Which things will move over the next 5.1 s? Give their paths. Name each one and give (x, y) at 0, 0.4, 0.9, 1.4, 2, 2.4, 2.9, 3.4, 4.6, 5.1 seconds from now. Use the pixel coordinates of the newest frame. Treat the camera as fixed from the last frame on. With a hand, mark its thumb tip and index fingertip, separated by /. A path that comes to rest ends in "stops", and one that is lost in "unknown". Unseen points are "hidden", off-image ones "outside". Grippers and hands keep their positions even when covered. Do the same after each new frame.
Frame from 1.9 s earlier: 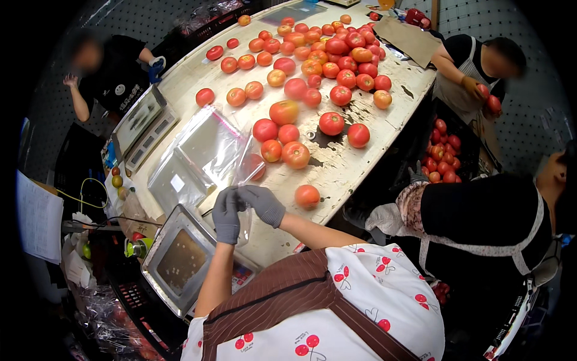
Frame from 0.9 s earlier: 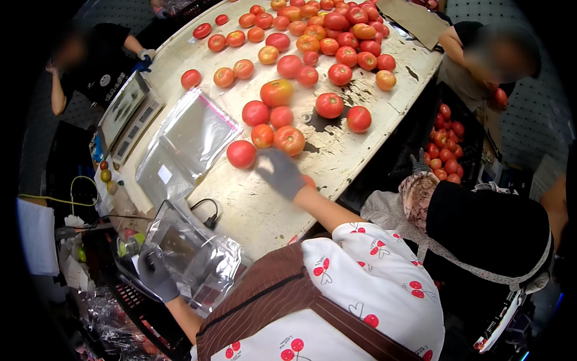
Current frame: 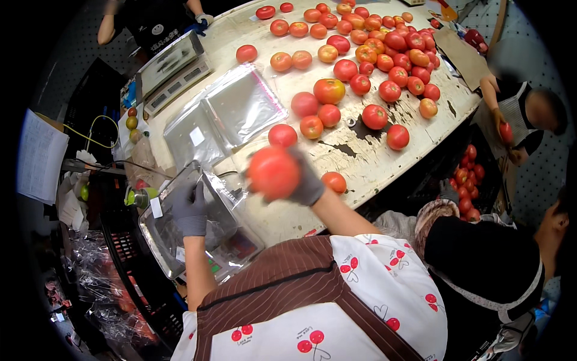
clear plastic bag: (200, 221) (200, 218) (180, 216) (184, 223) (187, 221) (191, 216) (193, 210) (191, 214) (174, 232) (175, 226)
orange-red tomato: (273, 172) (199, 200) (147, 215) (163, 212) stops
pinkish-red tomato: (305, 105) (305, 105) (302, 104) (260, 178) (177, 224) (204, 231) (204, 231) (204, 231) (204, 231) (194, 230)
large red tomato: (345, 70) (345, 70) (345, 70) (345, 70) (345, 70) (345, 70) (343, 69) (324, 65) (215, 217) (216, 220)
left hand: (198, 186)/(196, 185) (185, 200)/(184, 193) (195, 208)/(190, 203) (203, 209)/(200, 204) (197, 214)/(194, 210) (196, 213)/(193, 209) (195, 212)/(193, 210) (202, 223)/(198, 220) (135, 284)/(132, 282) (222, 239)/(201, 227)
right hand: (280, 175)/(255, 161) (205, 203)/(203, 192) (295, 113)/(300, 94) (265, 161)/(240, 163) (259, 138)/(262, 122) (299, 106)/(309, 88) (330, 74)/(340, 64) (340, 57)/(323, 59) (251, 180)/(250, 176) (235, 229)/(210, 208)

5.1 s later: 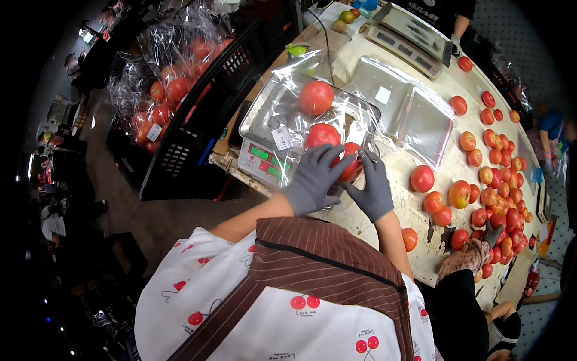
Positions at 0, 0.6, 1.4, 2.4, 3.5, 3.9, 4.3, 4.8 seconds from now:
clear plastic bag: (314, 117) (321, 112) (320, 113) (328, 120) (330, 123) (329, 126) (329, 121) (334, 122)
orange-red tomato: (316, 97) (320, 99) (309, 93) (304, 93) (306, 92) (301, 95) (303, 96) (311, 101)
pinkish-red tomato: (322, 140) (325, 138) (314, 139) (409, 197) stops
large red tomato: (349, 162) (356, 121) (342, 108) (338, 111) (330, 108) (319, 110) (315, 115) (326, 126)
pinkish-red tomato: (495, 179) (495, 179) (495, 179) (495, 179) (495, 179) (495, 179) (489, 174) (467, 166)
left hand: (337, 178)/(347, 154) (339, 179)/(331, 135) (305, 116)/(308, 110) (298, 100)/(300, 91) (342, 129)/(342, 127) (342, 132)/(341, 131) (340, 134)/(339, 131) (348, 146)/(348, 142)
right hand: (348, 183)/(360, 152) (355, 136)/(377, 113) (310, 155)/(314, 121) (424, 205)/(435, 203) (460, 249)/(459, 261) (468, 197)/(471, 200) (485, 171)/(495, 180) (472, 176)/(468, 160)

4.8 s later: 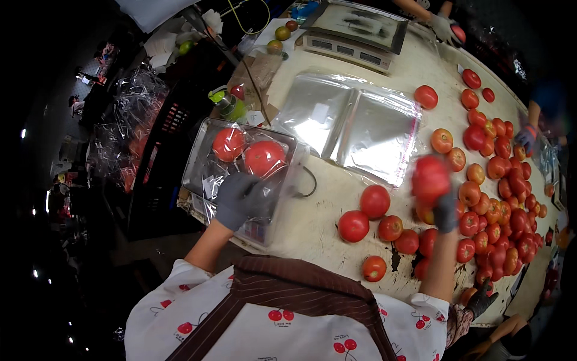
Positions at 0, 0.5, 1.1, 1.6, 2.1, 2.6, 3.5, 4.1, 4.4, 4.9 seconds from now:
clear plastic bag: (248, 162) (227, 163) (222, 155) (223, 156) (230, 157) (228, 156) (235, 154) (203, 164) (168, 145) (222, 140)
orange-red tomato: (229, 144) (232, 141) (232, 141) (232, 141) (232, 141) (230, 136) (235, 131) (245, 133) (227, 118) (233, 127)
large red tomato: (264, 159) (281, 157) (281, 157) (281, 157) (281, 157) (280, 142) (281, 136) hidden hidden hidden
pinkish-red tomato: (431, 179) (275, 195) hidden hidden (260, 197) (243, 176) (252, 178) (195, 171) (150, 160) (218, 145)
left hand: (259, 185)/(257, 182) (261, 204)/(258, 201) (264, 195)/(261, 191) (264, 187)/(260, 184) (254, 204)/(254, 195) (249, 205)/(244, 202) (248, 197)/(236, 190) (175, 141)/(170, 143) (134, 119)/(140, 125) (210, 122)/(216, 125)
right hand: (434, 193)/(433, 170) (262, 211)/(282, 178) (259, 188)/(254, 171) (262, 187)/(255, 167) (271, 188)/(273, 170) (259, 199)/(264, 173) (282, 159)/(282, 149) (233, 132)/(235, 124) (182, 98)/(184, 83) (207, 116)/(205, 109)

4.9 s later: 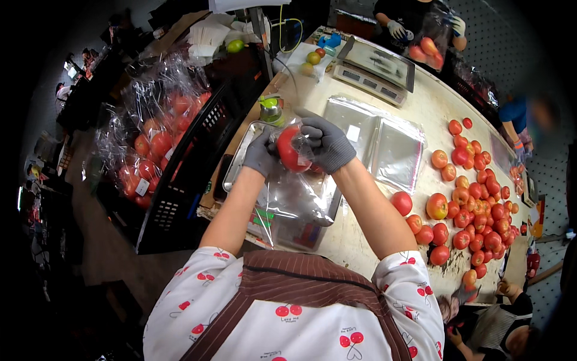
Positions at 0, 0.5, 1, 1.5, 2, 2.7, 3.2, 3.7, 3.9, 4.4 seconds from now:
clear plastic bag: (293, 144) (309, 134) (317, 126) (330, 133) (317, 133) (278, 148) (282, 141) (89, 157) (112, 160) (154, 155)
clear plastic bag: (293, 200) (287, 193) (295, 196) (295, 196) (295, 196) (295, 196) (295, 196) (295, 196) (295, 196) (279, 189)
orange-red tomato: (304, 134) (296, 142) (295, 139) (297, 140) (304, 147) hidden hidden hidden hidden hidden
pinkish-red tomato: (294, 148) (340, 216) (362, 234) (376, 223) (327, 123) (247, 171) hidden hidden hidden hidden
left hand: (266, 127)/(272, 131) (317, 184)/(303, 165) (306, 172)/(298, 152) (325, 87)/(314, 78) (319, 102)/(318, 104) (276, 90)/(278, 85) (311, 160)/(283, 111) (81, 142)/(82, 139) (107, 154)/(107, 159) (161, 144)/(162, 142)
right hand: (307, 116)/(297, 110) (343, 112)/(334, 101) (350, 229)/(363, 213) (363, 229)/(382, 205) (329, 109)/(323, 113) (345, 170)/(384, 103) (300, 123)/(297, 108) (312, 154)/(303, 142) (314, 179)/(308, 172) (297, 191)/(293, 185)

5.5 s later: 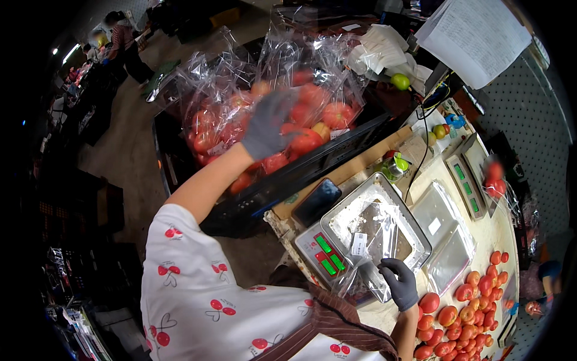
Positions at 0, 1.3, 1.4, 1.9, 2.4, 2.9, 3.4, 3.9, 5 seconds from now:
clear plastic bag: (371, 253) (373, 248) (389, 257) (385, 262) (410, 276) (485, 284) (383, 213) (400, 257) (407, 251)
left hand: (296, 130)/(289, 97) (233, 140)/(231, 137) (234, 141)/(237, 125) (355, 296)/(390, 277) (391, 281)/(391, 269) (435, 306)/(446, 303) (374, 223)/(376, 221) (397, 238)/(401, 236) (397, 244)/(402, 243)
right hand: (383, 271)/(383, 264) (374, 275)/(373, 268) (377, 283)/(377, 273) (396, 303)/(401, 297) (390, 294)/(387, 290) (420, 328)/(451, 295) (388, 300)/(390, 293) (409, 331)/(413, 335) (436, 326)/(441, 335)

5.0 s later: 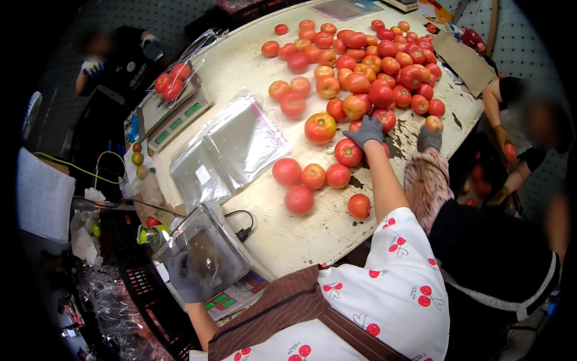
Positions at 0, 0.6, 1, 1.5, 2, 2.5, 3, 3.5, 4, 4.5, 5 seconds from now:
clear plastic bag: (194, 248) (192, 259) (196, 254) (194, 248) (188, 256) (185, 260) (194, 254) (191, 258) (194, 256) (189, 257) (187, 258)
red tomato: (360, 128) (215, 252) (194, 249) (171, 246) (170, 249) (173, 252) stops
orange-red tomato: (328, 87) (328, 87) (328, 87) (328, 90) (210, 244) (170, 293) (171, 272) stops
orange-red tomato: hidden hidden hidden hidden hidden hidden hidden (325, 60) (325, 60) (323, 65) (255, 200)
left hand: (189, 258)/(188, 254) (202, 253)/(202, 250) (190, 253)/(189, 251) (192, 260)/(191, 258) (195, 254)/(194, 253) (187, 259)/(186, 257) (206, 252)/(206, 253) (208, 254)/(205, 253) (208, 256)/(206, 255) (211, 259)/(209, 258) (214, 257)/(211, 256)
right hand: (348, 135)/(367, 120) (210, 249)/(213, 231) (234, 190)/(230, 182) (322, 99)/(327, 79) (209, 245)/(207, 229) (201, 272)/(199, 268) (309, 112)/(320, 97) (329, 105)/(335, 85) (314, 89)/(321, 94) (317, 74)/(323, 56) (255, 180)/(244, 191)

